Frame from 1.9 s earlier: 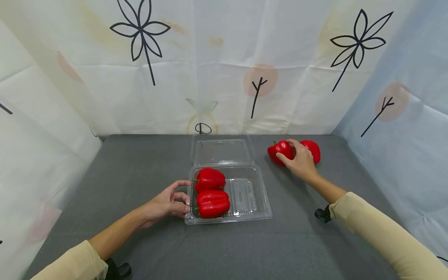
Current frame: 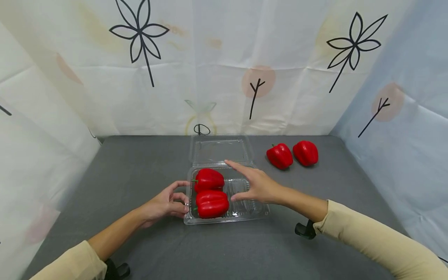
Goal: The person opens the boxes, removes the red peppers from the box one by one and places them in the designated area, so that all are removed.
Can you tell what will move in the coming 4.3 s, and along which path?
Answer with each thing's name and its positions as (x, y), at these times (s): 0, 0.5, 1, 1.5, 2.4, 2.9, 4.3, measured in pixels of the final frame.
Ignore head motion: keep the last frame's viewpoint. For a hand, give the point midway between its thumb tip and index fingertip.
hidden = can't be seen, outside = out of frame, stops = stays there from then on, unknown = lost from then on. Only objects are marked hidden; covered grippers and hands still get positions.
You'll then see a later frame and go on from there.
red bell pepper: (212, 204) (212, 204) (213, 205) (213, 205) (215, 205) (216, 205) (242, 203)
right hand: (227, 181) (215, 202) (212, 203) (212, 205) (213, 205) (213, 205) (240, 201)

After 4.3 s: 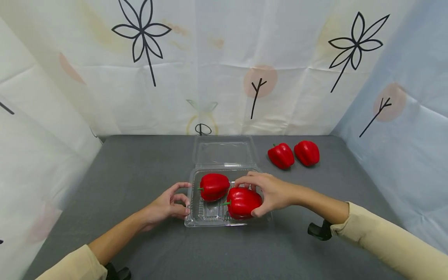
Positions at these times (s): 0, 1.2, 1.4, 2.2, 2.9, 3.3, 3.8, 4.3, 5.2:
red bell pepper: (244, 202) (288, 176) (295, 174) (313, 173) (317, 175) stops
right hand: (242, 201) (292, 176) (299, 174) (318, 171) (321, 173) (320, 174) (313, 172) (286, 166) (236, 175)

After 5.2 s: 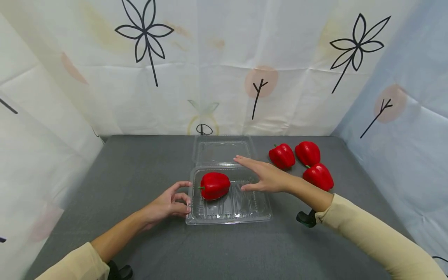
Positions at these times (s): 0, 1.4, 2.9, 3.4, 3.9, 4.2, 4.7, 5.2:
red bell pepper: (215, 186) (213, 192) (223, 204) (233, 204) (245, 203) (251, 200) (261, 191) (272, 182)
right hand: (237, 175) (212, 191) (220, 206) (232, 205) (244, 203) (249, 200) (261, 191) (273, 182)

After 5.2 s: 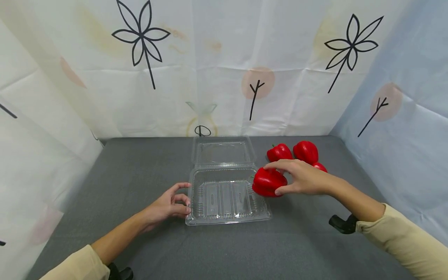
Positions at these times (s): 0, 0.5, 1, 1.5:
red bell pepper: (270, 182) (280, 175) stops
right hand: (271, 182) (282, 175) stops

